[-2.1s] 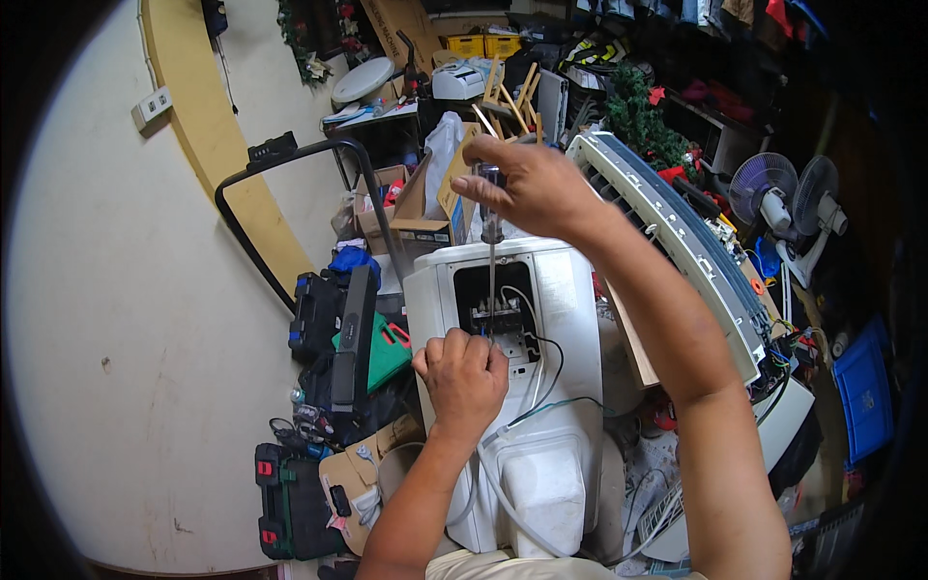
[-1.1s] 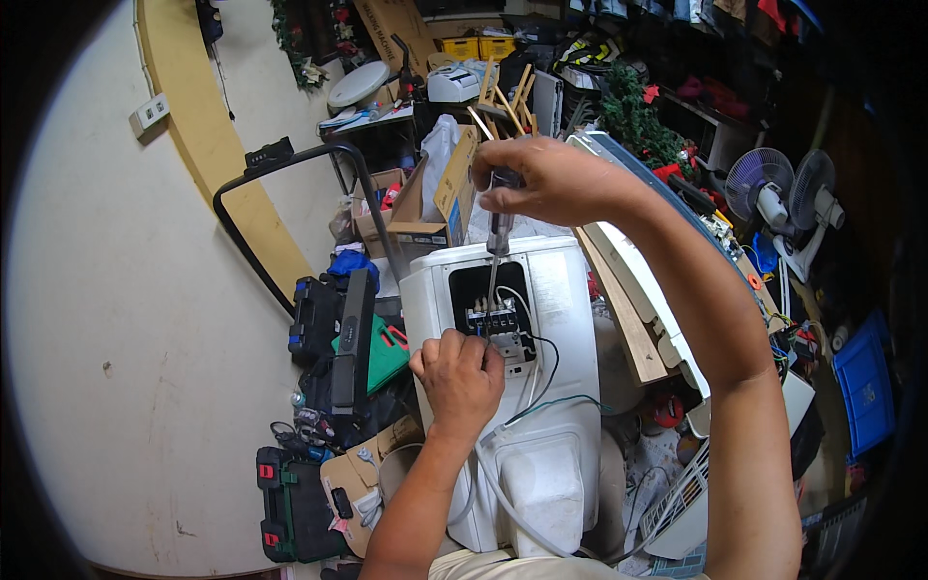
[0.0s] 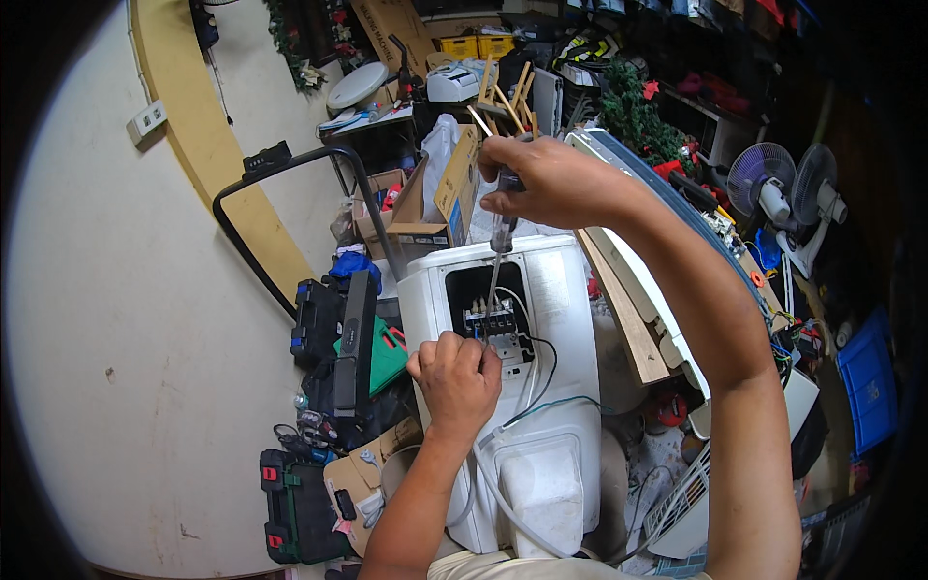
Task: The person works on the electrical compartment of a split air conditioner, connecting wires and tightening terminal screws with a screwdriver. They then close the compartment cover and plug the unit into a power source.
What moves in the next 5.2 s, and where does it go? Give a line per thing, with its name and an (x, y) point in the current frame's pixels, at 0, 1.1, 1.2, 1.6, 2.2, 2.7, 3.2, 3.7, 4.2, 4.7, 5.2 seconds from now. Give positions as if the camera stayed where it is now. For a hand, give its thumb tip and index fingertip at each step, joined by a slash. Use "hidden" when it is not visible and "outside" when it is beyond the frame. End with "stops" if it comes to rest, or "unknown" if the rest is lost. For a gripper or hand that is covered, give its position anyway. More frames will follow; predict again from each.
right hand: (486, 201)/(493, 170) (488, 210)/(482, 179) (476, 214)/(471, 183) (490, 203)/(489, 176) (492, 200)/(485, 172) (496, 200)/(488, 173) (480, 190)/(480, 166) (483, 197)/(490, 159) (483, 182)/(470, 155) (479, 197)/(479, 160) (478, 191)/(470, 162)

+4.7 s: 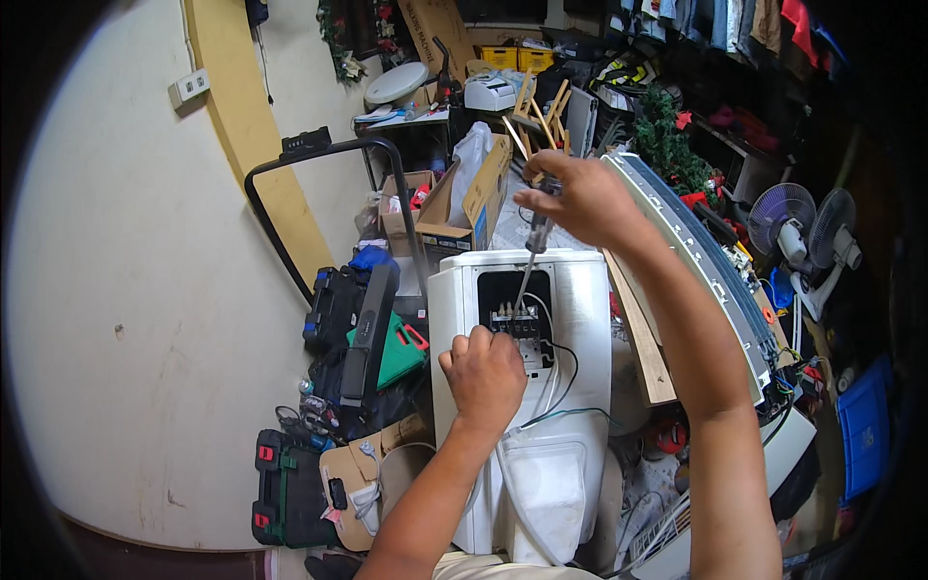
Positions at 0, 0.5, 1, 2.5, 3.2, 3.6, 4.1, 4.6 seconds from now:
screwdriver with clear dark handle: (535, 249) (528, 248) (527, 254) (536, 245) (623, 298) (623, 301) (622, 304) (601, 343)
right hand: (521, 204)/(522, 170) (520, 199)/(514, 170) (517, 209)/(500, 179) (536, 189)/(550, 165) (537, 348)/(514, 348) (527, 350)/(540, 359) (537, 348)/(526, 344) (533, 335)/(532, 336)

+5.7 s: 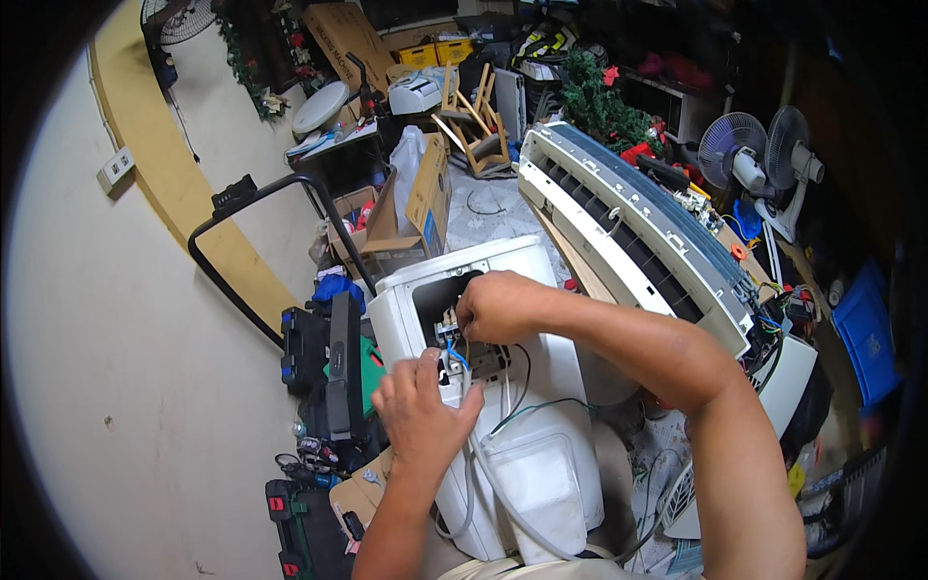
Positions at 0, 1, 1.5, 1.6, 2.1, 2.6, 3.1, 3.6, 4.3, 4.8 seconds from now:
screwdriver with clear dark handle: hidden (557, 271) (495, 251) (556, 271) (531, 261) (505, 250) (477, 239) (558, 271) (510, 262) (466, 254)
grey power cable with coloured wires: (502, 494) (524, 495) (523, 493) (524, 491) (521, 487) (526, 489) (527, 488) (528, 480) (539, 490) (537, 490)
left hand: (463, 380)/(444, 348) (481, 360)/(467, 357) (465, 357)/(456, 359) (458, 354)/(452, 355) (450, 344)/(453, 347) (474, 352)/(465, 359) (470, 356)/(460, 363) (451, 345)/(451, 354) (469, 353)/(461, 361) (471, 355)/(460, 364)
right hand: (474, 334)/(470, 330) (472, 199)/(482, 219) (434, 150)/(433, 175) (428, 249)/(409, 237) (464, 328)/(452, 323) (466, 339)/(466, 333) (452, 112)/(464, 157) (478, 328)/(467, 324) (455, 292)/(457, 276) (428, 140)/(435, 179)

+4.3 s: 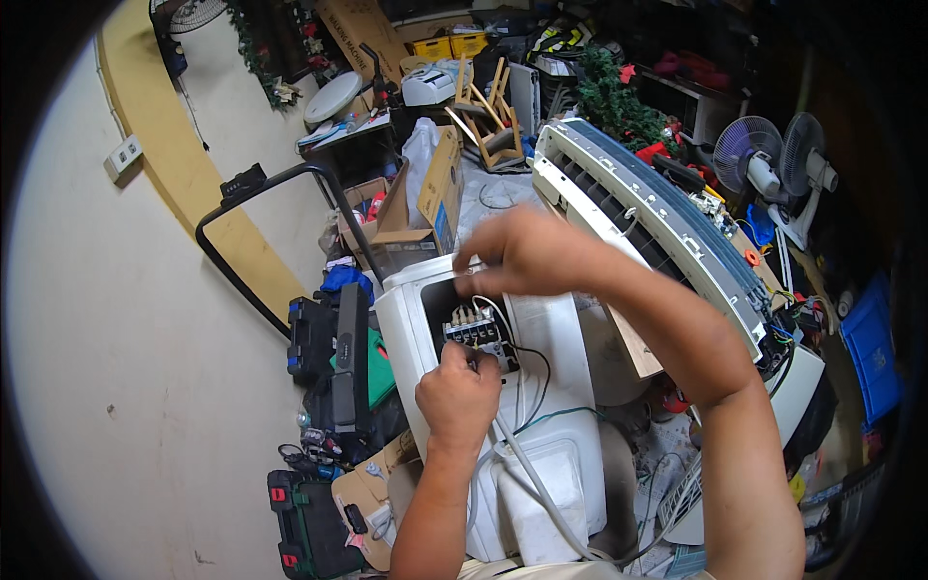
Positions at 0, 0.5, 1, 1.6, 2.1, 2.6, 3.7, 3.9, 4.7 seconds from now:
screwdriver with clear dark handle: (525, 260) (480, 251) (475, 250) (464, 250) stops
right hand: (467, 289)/(469, 272) (443, 132)/(450, 172) (431, 137)/(439, 173) (423, 197)/(418, 188) (431, 202)/(423, 178) (424, 183)/(423, 172) (447, 174)/(419, 194) (462, 170)/(430, 194) (465, 174)/(430, 202)

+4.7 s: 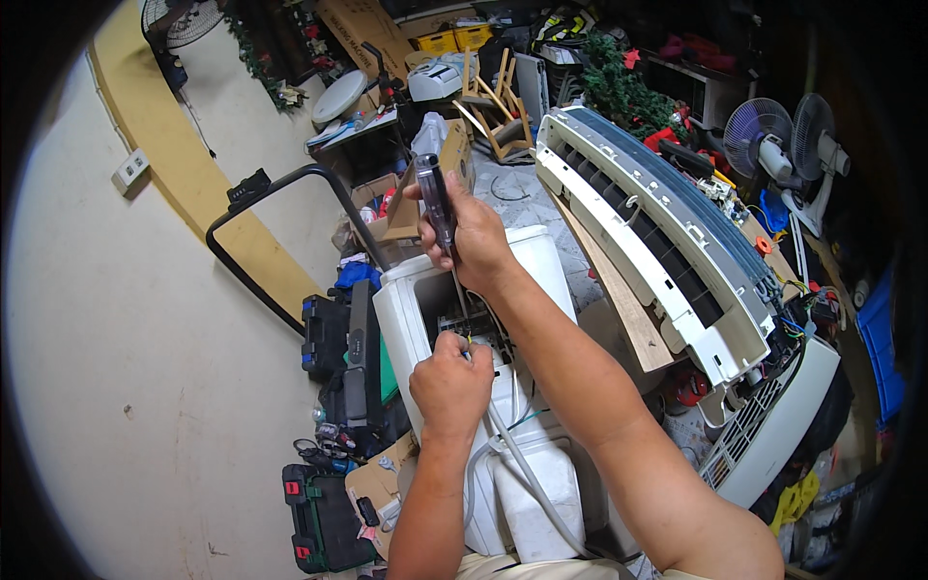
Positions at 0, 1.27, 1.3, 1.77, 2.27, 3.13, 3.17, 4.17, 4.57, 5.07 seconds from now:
grey power cable with coloured wires: (534, 484) (531, 482) (531, 482) (535, 481) (539, 476) (550, 474) (550, 474) (554, 467) (549, 455) (560, 452)
left hand: (477, 347)/(466, 354) (472, 337)/(464, 343) (471, 337)/(463, 343) (468, 335)/(462, 337) (470, 334)/(461, 339) (477, 340)/(465, 344) (477, 341)/(465, 346) (479, 336)/(469, 341) (472, 319)/(454, 323) (465, 178)/(460, 187)
right hand: (451, 171)/(420, 200) (464, 167)/(427, 203) (461, 168)/(427, 201) (431, 206)/(422, 144) (427, 195)/(427, 163) (415, 207)/(414, 184) (418, 205)/(416, 185) (426, 198)/(419, 169) (409, 207)/(420, 170) (391, 194)/(409, 177)

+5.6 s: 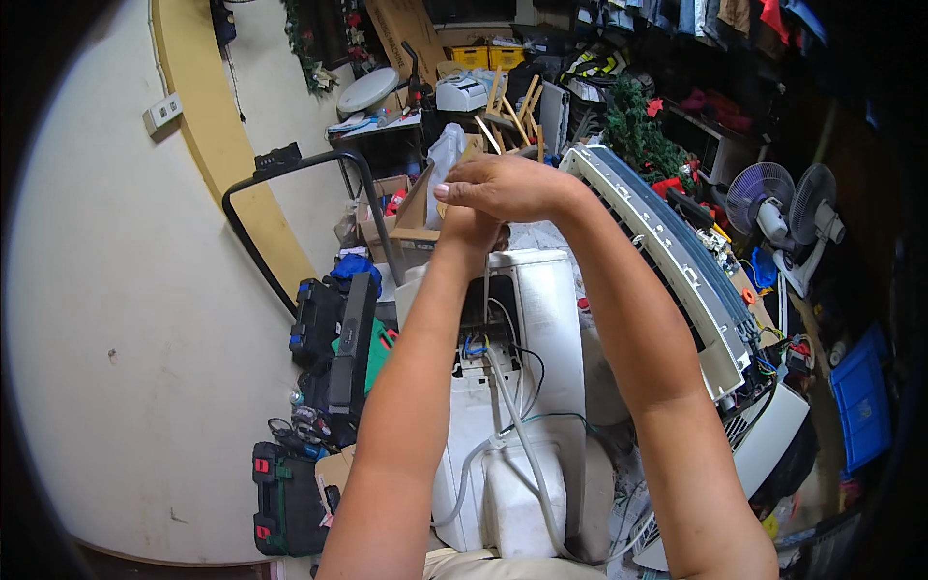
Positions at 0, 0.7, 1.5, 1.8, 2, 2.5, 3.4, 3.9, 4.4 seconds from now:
screwdriver with clear dark handle: (487, 261) (484, 268) (484, 281) (516, 224) (638, 277) (635, 409) (618, 503) (611, 518) (530, 538)
white air conditioner outdoor unit: (502, 403) (502, 403) (502, 403) (502, 403) (502, 403) (504, 402) (495, 385) (506, 420) (463, 396)
left hand: (505, 192)/(499, 197) (497, 199)/(498, 209) (502, 214)/(496, 225) (466, 279)/(442, 240) (453, 304)/(422, 257) (445, 299)/(411, 256) (433, 283)/(399, 247) (461, 285)/(445, 242) (412, 281)/(409, 246)
right hand: (436, 193)/(452, 191) (444, 204)/(445, 194) (453, 205)/(444, 185) (518, 162)/(521, 121) (616, 188)/(610, 172) (588, 426)/(587, 422) (589, 450)/(574, 479) (582, 474)/(569, 499) (519, 492)/(503, 522)

